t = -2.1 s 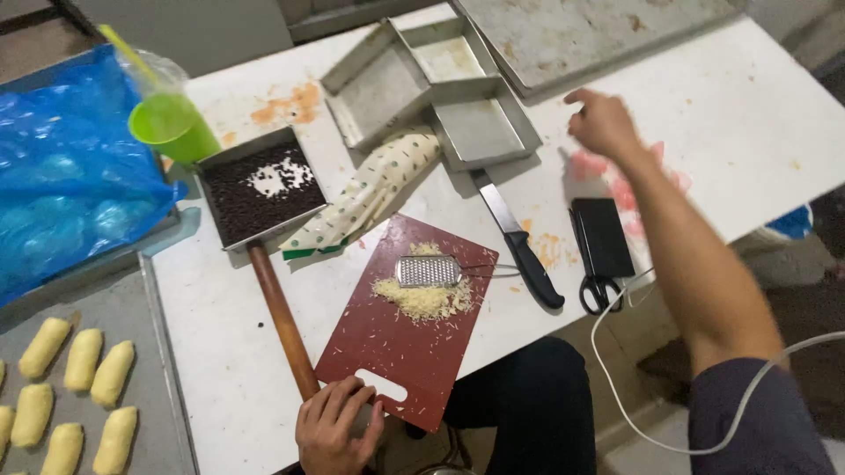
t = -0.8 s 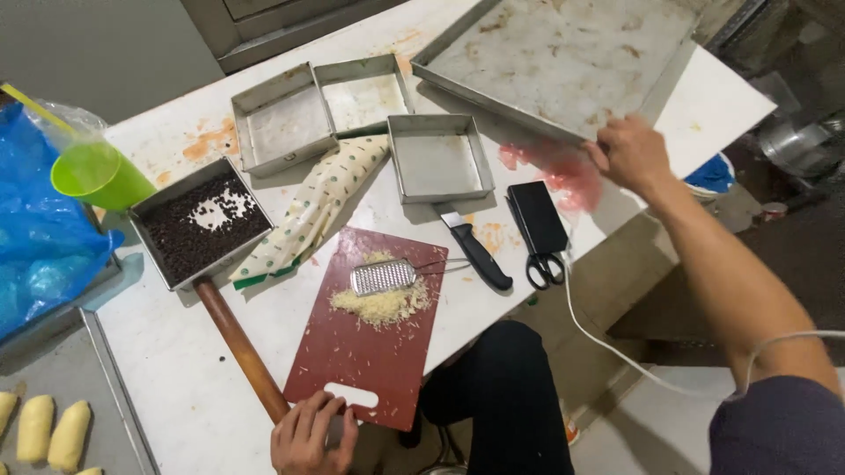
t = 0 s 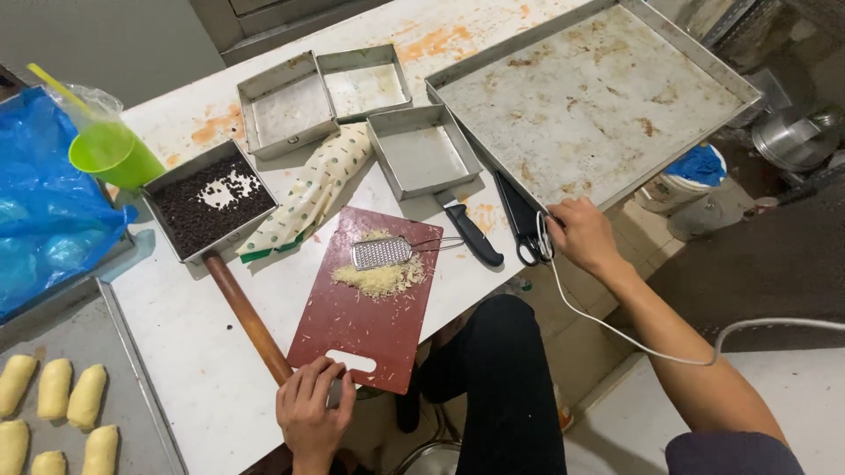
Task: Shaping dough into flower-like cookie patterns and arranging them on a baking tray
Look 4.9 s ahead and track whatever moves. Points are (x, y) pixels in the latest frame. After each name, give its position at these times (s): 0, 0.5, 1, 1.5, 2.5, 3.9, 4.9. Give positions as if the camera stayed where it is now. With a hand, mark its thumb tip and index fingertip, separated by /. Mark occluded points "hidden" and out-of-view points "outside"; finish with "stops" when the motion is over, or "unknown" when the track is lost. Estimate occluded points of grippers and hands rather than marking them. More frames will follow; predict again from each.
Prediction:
large empty metal baking tray: (591, 106) (581, 138) (572, 130) stops
left hand: (346, 370)/(341, 367) (343, 373)/(341, 367) (344, 369)/(333, 361) (386, 442)/(382, 433) (358, 452)/(345, 466) (526, 321)/(530, 298) (532, 262)/(533, 253)
right hand: (549, 220)/(548, 214) (523, 258)/(525, 250) (596, 313)/(590, 319) (549, 374)/(549, 370) (366, 391)/(366, 379) (513, 152)/(506, 142) (464, 150)/(457, 132)

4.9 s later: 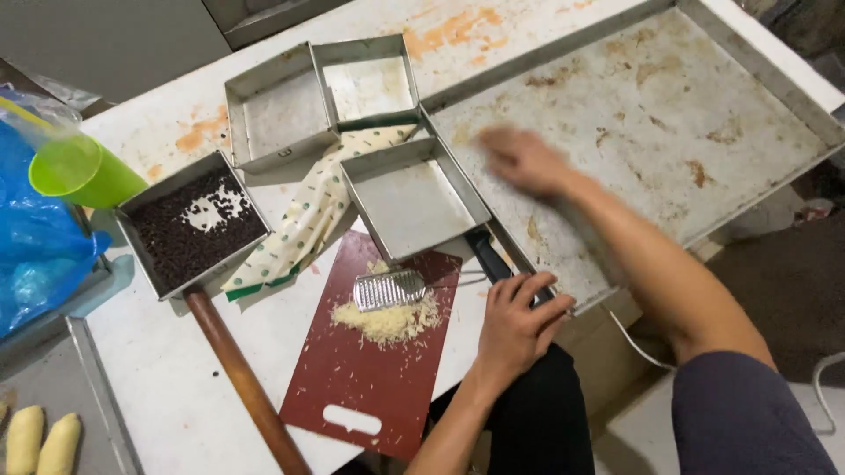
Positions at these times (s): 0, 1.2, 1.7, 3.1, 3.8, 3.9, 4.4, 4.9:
right hand: (487, 165)/(478, 142) (571, 163)/(598, 136) (537, 93)/(569, 75) (643, 376)/(638, 335) (571, 240)/(592, 221) (593, 204)/(629, 186) (615, 233)/(625, 195) (546, 180)/(564, 149)

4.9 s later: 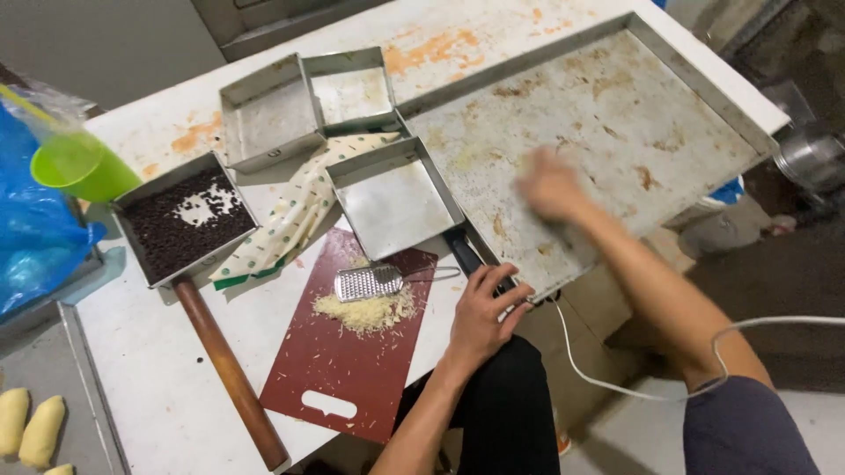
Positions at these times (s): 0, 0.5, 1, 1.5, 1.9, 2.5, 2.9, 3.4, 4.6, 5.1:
long black-handled knife: (462, 251) (462, 251) (462, 251) (462, 251) (462, 251) (462, 251) (462, 251) (464, 254) (568, 300) (482, 257)
sausage-filled dough roll: hidden outside outside outside outside (51, 469) (172, 462) (315, 395) hidden (279, 423)
small square metal pan: (393, 198) (393, 198) (393, 198) (393, 198) (393, 198) (393, 198) (393, 198) (393, 198) (382, 169) (386, 192)
left hand: (529, 303)/(529, 293) (531, 296)/(531, 291) (496, 372)/(485, 337) (348, 443)/(331, 423) (335, 446)/(316, 427) outside outside/(150, 437) (348, 401)/(304, 370) (368, 225)/(389, 212) (347, 296)/(340, 273)
right hand: (516, 183)/(533, 156) (456, 164)/(460, 131) (645, 190)/(634, 170) (405, 461)/(385, 435) (317, 412)/(302, 383) (303, 428)/(287, 415) (445, 385)/(437, 364) (473, 289)/(471, 273) (645, 465)/(628, 458) (463, 474)/(449, 437)

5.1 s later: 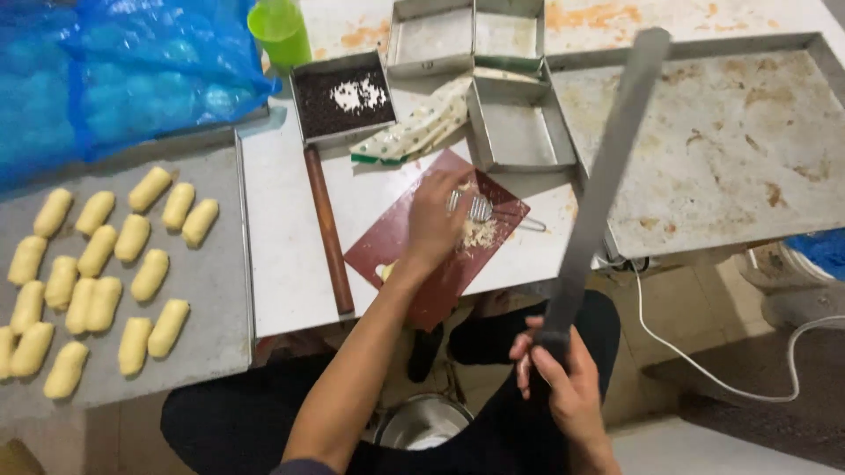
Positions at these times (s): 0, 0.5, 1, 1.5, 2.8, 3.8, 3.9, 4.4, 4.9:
long black-handled knife: (601, 198) (502, 261) (480, 328) (487, 332) (510, 309) (482, 328) (482, 331) (494, 345) (485, 341)
sausage-filled dough roll: (387, 272) (403, 269) (400, 252) stops
left hand: (474, 191)/(473, 172) (415, 291)/(391, 258) (419, 274)/(385, 235) (400, 264)/(389, 252) (420, 253)/(415, 242) (411, 261)/(400, 247) (411, 261)/(400, 247) (411, 260)/(402, 246) (400, 268)/(391, 254)
right hand: (537, 350)/(530, 323) (532, 372)/(535, 343) (528, 414)/(526, 382) (537, 413)/(541, 390) (551, 407)/(557, 385) (528, 409)/(542, 404) (531, 412)/(546, 411) (542, 432)/(558, 431) (536, 434)/(540, 419)

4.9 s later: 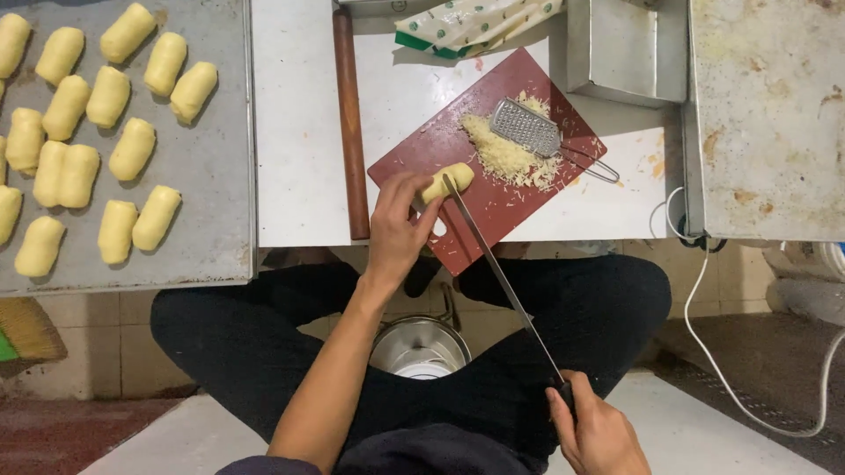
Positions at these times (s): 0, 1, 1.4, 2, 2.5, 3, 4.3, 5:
long black-handled knife: (510, 290) (526, 318) (501, 286) (495, 287) (508, 295) (541, 321) (283, 127) (283, 127)
sausage-filled dough roll: (448, 182) (449, 181) (448, 179) (448, 179) (449, 178) (431, 191) (437, 184) (429, 169)
left hand: (440, 199)/(431, 180) (448, 204)/(432, 178) (433, 196)/(427, 184) (429, 197)/(426, 183) (431, 196)/(426, 178) (371, 224)/(355, 188) (427, 204)/(421, 177) (409, 147)/(406, 136)
right hand: (548, 398)/(555, 383) (564, 427)/(574, 413) (539, 397)/(545, 384) (536, 395)/(544, 384) (552, 398)/(571, 402) (532, 387)/(542, 323) (461, 194)/(448, 169) (457, 188)/(448, 154)

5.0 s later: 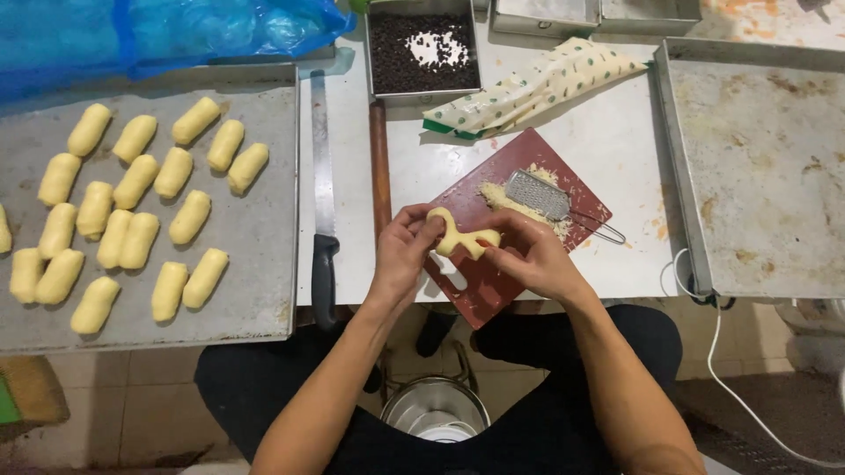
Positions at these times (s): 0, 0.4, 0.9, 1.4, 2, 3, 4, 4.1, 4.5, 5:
sausage-filled dough roll: (459, 237) (473, 236) (466, 240) (459, 244) (459, 253) (460, 245) (760, 251) (740, 254) (737, 254) (745, 259)
left hand: (438, 217)/(434, 207) (458, 236)/(461, 199) (471, 264)/(461, 204) (450, 239)/(447, 201) (449, 253)/(445, 226) (456, 239)/(447, 204) (750, 237)/(774, 213) (730, 240)/(748, 228) (723, 244)/(718, 240) (731, 259)/(740, 251)
right hand: (484, 254)/(474, 224) (487, 246)/(478, 217) (485, 246)/(478, 219) (467, 260)/(459, 240) (468, 263)/(461, 245) (465, 254)/(464, 224) (774, 238)/(777, 241) (749, 244)/(749, 249) (753, 234)/(755, 231) (757, 272)/(758, 260)

